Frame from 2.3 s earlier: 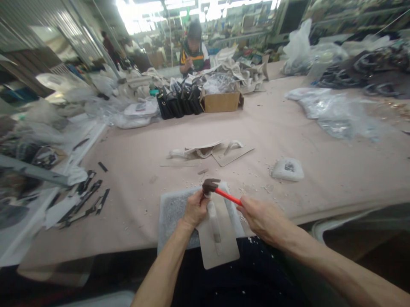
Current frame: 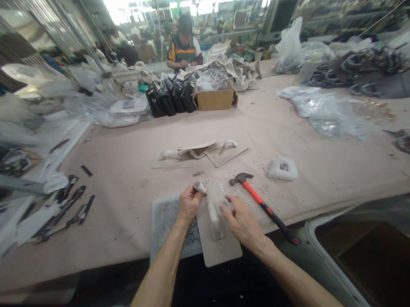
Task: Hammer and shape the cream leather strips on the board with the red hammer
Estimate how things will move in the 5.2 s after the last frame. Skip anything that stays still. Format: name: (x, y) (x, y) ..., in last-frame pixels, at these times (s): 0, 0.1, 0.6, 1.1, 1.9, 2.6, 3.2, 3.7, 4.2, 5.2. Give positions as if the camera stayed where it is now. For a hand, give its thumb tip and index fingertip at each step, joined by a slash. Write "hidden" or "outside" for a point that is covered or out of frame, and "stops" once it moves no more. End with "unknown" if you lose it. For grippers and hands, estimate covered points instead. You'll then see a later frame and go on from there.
red-handled claw hammer: (261, 201) (261, 201) (258, 208) (234, 194) (241, 178) (251, 191) (260, 203) stops
white-wrapped metal punch: (200, 188) (202, 188) (202, 188) (206, 191) (207, 190) (208, 190) (184, 196) (187, 195) (183, 196) (200, 186)
cream leather panel with handle: (217, 225) (219, 227) (219, 227) (219, 227) (219, 227) (219, 227) (200, 191) hidden hidden hidden
cream leather panel with handle: (196, 150) (196, 150) (196, 150) (196, 150) (196, 150) (196, 150) (196, 150) (192, 149) (199, 169) (217, 229)
left hand: (205, 190)/(204, 186) (206, 191)/(204, 187) (206, 191)/(206, 188) (207, 195)/(210, 189) (208, 195)/(210, 191) (211, 196)/(212, 192) (192, 195)/(191, 195) (192, 195)/(190, 191) (189, 195)/(187, 193) (206, 188)/(204, 186)
right hand: (225, 204)/(226, 195) (240, 199)/(243, 191) (252, 205)/(254, 206) (242, 200)/(246, 207) (243, 189)/(246, 196) (250, 195)/(250, 196) (208, 186)/(202, 181) (201, 153)/(197, 146) unknown

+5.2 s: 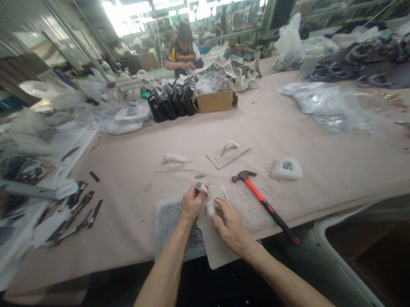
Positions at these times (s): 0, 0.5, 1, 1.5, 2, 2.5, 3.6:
red-handled claw hammer: (263, 200) (260, 198) (241, 188) (228, 194) (250, 187) (250, 187) (261, 212)
white-wrapped metal punch: (201, 188) (203, 189) (207, 191) (206, 191) (207, 189) (180, 179) (207, 189)
left hand: (207, 190)/(206, 187) (207, 191)/(207, 187) (209, 194)/(211, 191) (209, 196)/(211, 192) (211, 196)/(210, 189) (190, 181)/(185, 175) (211, 194)/(212, 190)
right hand: (215, 214)/(214, 199) (262, 203)/(263, 202) (241, 198)/(246, 206) (239, 195)/(243, 202) (240, 208)/(229, 195) (220, 210)/(219, 209) (253, 203)/(254, 205)

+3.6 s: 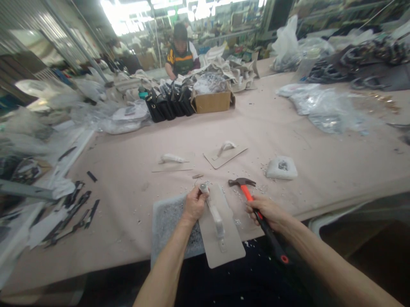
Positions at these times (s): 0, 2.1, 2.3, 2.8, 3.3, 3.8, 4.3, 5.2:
red-handled claw hammer: (256, 211) (259, 208) (259, 208) (259, 208) (259, 208) (257, 205) (242, 192) (248, 196)
white-wrapped metal punch: (204, 188) (184, 198) (184, 197) (183, 196) (192, 190) (201, 194) (204, 196) (205, 197)
cream leather panel with handle: (225, 153) (225, 153) (223, 154) (228, 173) (216, 234) stops
left hand: (208, 194)/(209, 190) (189, 197)/(188, 196) (189, 197)/(187, 196) (189, 196)/(187, 194) (199, 192)/(198, 188) (206, 197)/(206, 194) (207, 201)/(209, 197) (208, 203)/(209, 197)
right hand: (249, 203)/(250, 205) (207, 163)/(200, 156) (226, 151)/(216, 142) (225, 162)/(225, 159) (205, 220)/(207, 213) (255, 208)/(260, 206) (241, 198)/(245, 207) (252, 201)/(254, 205)

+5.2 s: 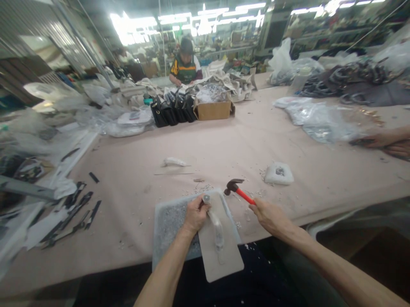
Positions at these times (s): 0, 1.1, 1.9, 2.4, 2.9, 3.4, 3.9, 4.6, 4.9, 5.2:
red-handled claw hammer: (247, 199) (262, 210) (255, 207) (252, 200) (249, 195) (254, 205) stops
white-wrapped metal punch: (206, 200) (204, 188) (207, 194) (208, 192) (209, 195) (183, 188) (185, 192) (187, 198) (186, 197) (202, 192)
cream leather panel with handle: (219, 237) (218, 228) (223, 228) (223, 228) (223, 228) (220, 216) hidden hidden hidden hidden
cream leather panel with handle: (174, 165) (174, 165) (174, 165) (174, 165) (174, 165) (174, 165) (174, 165) (193, 174) (216, 225) (216, 233)
left hand: (209, 205)/(210, 199) (210, 192)/(208, 190) (210, 198)/(211, 193) (211, 198)/(211, 193) (212, 199)/(213, 195) (189, 187)/(189, 187) (194, 201)/(196, 196) (191, 199)/(192, 196) (190, 196)/(190, 194) (207, 194)/(206, 191)
right hand: (251, 204)/(253, 208) (209, 218)/(215, 207) (249, 205)/(250, 208) unknown

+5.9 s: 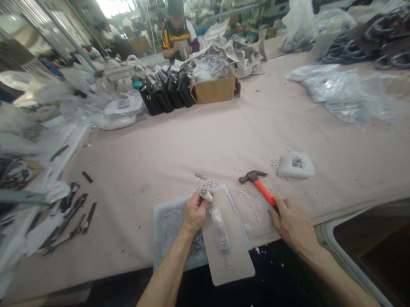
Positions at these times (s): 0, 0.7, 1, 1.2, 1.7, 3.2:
red-handled claw hammer: (270, 200) (263, 193) (240, 203) (293, 169) (257, 198) (262, 198)
right hand: (272, 207)/(274, 201) (259, 197)/(263, 209) (248, 206)/(256, 215) (274, 193)/(271, 202) (261, 202)/(262, 204) (255, 206)/(259, 201)

